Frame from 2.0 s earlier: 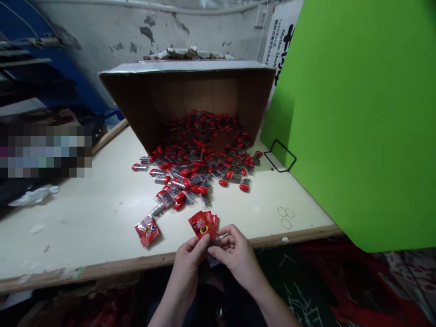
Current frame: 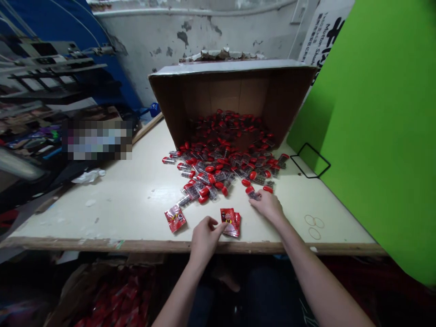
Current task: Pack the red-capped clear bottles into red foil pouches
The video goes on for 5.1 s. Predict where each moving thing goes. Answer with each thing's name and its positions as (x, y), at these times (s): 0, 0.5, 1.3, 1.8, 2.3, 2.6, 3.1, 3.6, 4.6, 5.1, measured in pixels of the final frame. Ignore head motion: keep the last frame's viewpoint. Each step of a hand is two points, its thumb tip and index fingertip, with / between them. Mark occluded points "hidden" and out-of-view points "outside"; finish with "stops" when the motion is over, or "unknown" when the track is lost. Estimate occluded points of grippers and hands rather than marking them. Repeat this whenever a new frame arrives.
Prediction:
red foil pouch: (229, 222) (231, 222) (218, 212) (222, 218) (230, 219) (232, 222) (229, 224) (230, 229) hidden hidden
red-capped clear bottle: (253, 193) (244, 212) (234, 243) (237, 240) (240, 239) (242, 242) (240, 243) (240, 246) hidden hidden
red-capped clear bottle: (268, 187) (268, 187) (268, 187) (268, 187) (268, 187) (268, 187) (268, 187) (268, 187) (269, 188) (273, 201)
left hand: (223, 223)/(218, 228) (230, 222)/(231, 229) (222, 210)/(220, 214) (229, 220)/(231, 219) (239, 232)/(244, 231) (242, 234)/(246, 235) (240, 233)/(246, 241) (238, 235)/(245, 243) unknown
right hand: (250, 200)/(253, 200) (241, 220)/(244, 221) (232, 253)/(233, 251) (234, 248)/(235, 246) (237, 251)/(237, 252) (237, 248)/(237, 252) (236, 253)/(236, 255) (241, 262)/(243, 231) (272, 187)/(277, 186) (265, 194)/(272, 188)

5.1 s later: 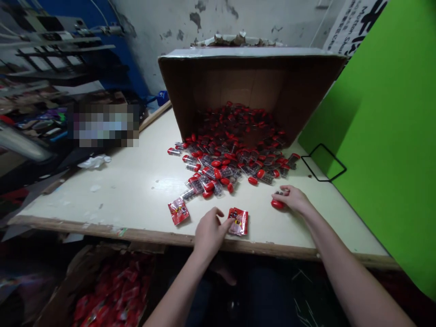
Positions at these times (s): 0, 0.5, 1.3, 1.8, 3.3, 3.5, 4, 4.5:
red foil pouch: (237, 221) (234, 220) (228, 216) (224, 209) (233, 208) (232, 210) (233, 209) (233, 206)
red-capped clear bottle: (279, 201) (261, 210) (263, 217) (255, 226) (255, 230) (255, 230) stops
left hand: (233, 219)/(225, 219) (229, 213)/(229, 222) (232, 211)/(230, 220) (228, 205)/(227, 205) (244, 217)/(248, 217) (244, 217)/(248, 218) (246, 218)/(249, 219) (244, 214)/(248, 216)
right hand: (272, 194)/(279, 188) (264, 206)/(265, 206) (268, 220)/(268, 214) (257, 233)/(258, 222) (252, 234)/(250, 235) (249, 236)/(248, 232) (247, 235)/(247, 231) (247, 233)/(244, 235)

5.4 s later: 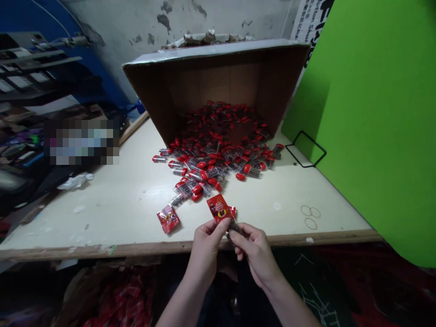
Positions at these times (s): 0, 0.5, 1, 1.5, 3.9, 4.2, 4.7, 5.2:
red foil pouch: hidden hidden hidden hidden (216, 227) (225, 219) (224, 216) (212, 214)
red-capped clear bottle: hidden hidden hidden hidden (252, 193) (256, 212) (231, 212) (242, 218)
left hand: (228, 219)/(234, 223) (222, 216)/(227, 220) (222, 220)/(227, 227) (219, 215)/(224, 221) (216, 240)/(220, 243) (223, 218)/(219, 216) (218, 216)/(221, 221) (213, 211)/(211, 217)
right hand: (229, 231)/(229, 236) (227, 230)/(226, 235) (226, 230)/(225, 236) (221, 240)/(224, 225) (250, 192)/(248, 189) (258, 208)/(253, 208) (230, 210)/(229, 214) (243, 217)/(238, 217)

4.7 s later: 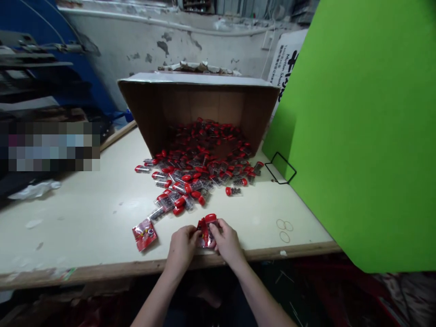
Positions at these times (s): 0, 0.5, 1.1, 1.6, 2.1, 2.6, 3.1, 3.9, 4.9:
red foil pouch: (204, 231) (192, 228) (195, 225) (204, 226) (203, 229) (200, 231) (199, 229) (198, 234) (190, 238)
red-capped clear bottle: (212, 226) (222, 233) (215, 251) (214, 251) (212, 256) (212, 260) (210, 257) (208, 260) (208, 261)
left hand: (199, 231)/(201, 236) (194, 225)/(191, 232) (201, 224)/(199, 230) (211, 234)/(215, 240) (212, 241)/(216, 246) (207, 240)/(218, 244) (209, 238)/(215, 242) (207, 243)/(212, 252) (200, 243)/(208, 252)
right hand: (211, 224)/(209, 228) (222, 231)/(218, 231) (214, 252)/(211, 253) (214, 251)/(209, 247) (212, 250)/(210, 260) (213, 248)/(209, 263) (211, 252)/(210, 263) (206, 253)/(205, 263) (215, 275)/(213, 250)

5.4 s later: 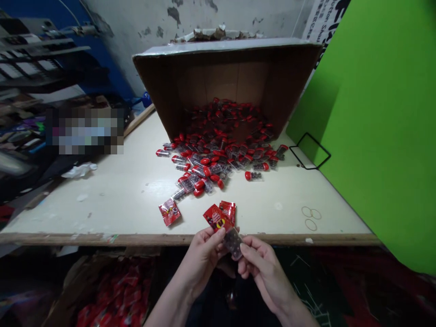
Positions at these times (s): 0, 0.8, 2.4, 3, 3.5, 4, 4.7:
red foil pouch: (217, 220) (214, 221) (206, 236) hidden hidden hidden hidden
red-capped clear bottle: (232, 241) (227, 242) (217, 252) hidden hidden hidden hidden
red foil pouch: (228, 212) (228, 212) (228, 212) (228, 212) (224, 216) (212, 211) (210, 209)
red-capped clear bottle: (253, 176) (253, 176) (253, 176) (250, 180) (247, 203) (241, 206) (238, 213)
left hand: (226, 228)/(235, 231) (224, 227)/(232, 230) (209, 240)/(215, 242) (169, 257)/(168, 258) (222, 211)/(218, 219) (212, 205)/(214, 216) (212, 204)/(213, 212)
right hand: (240, 244)/(236, 250) (234, 245)/(231, 252) (227, 248)/(238, 250) (254, 182)/(248, 177) (245, 209)/(242, 203) (239, 212)/(236, 210) (236, 218)/(233, 216)

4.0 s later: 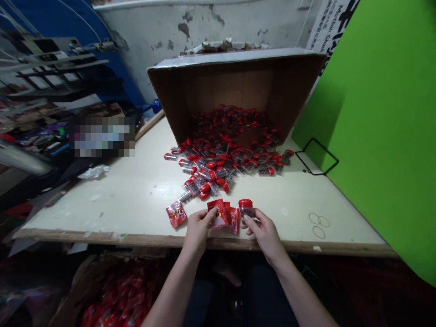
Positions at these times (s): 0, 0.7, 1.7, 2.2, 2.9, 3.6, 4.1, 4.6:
red foil pouch: (217, 213) (216, 212) (226, 212) (233, 213) (232, 217) (226, 219) stops
red-capped clear bottle: (247, 210) (243, 216) (237, 239) (242, 238) (242, 238) (235, 239) (236, 237) (235, 235)
left hand: (218, 208)/(219, 219) (218, 207)/(219, 215) (227, 209)/(232, 213) (236, 223)/(241, 237) (239, 230)/(240, 237) (230, 224)/(236, 237) (229, 223)/(240, 239) (230, 221)/(236, 233)
right hand: (244, 216)/(241, 214) (241, 222)/(238, 220) (236, 245)/(232, 244) (239, 242)/(235, 247) (235, 242)/(236, 249) (232, 241)/(238, 237) (233, 236)/(242, 235) (231, 244)/(242, 229)

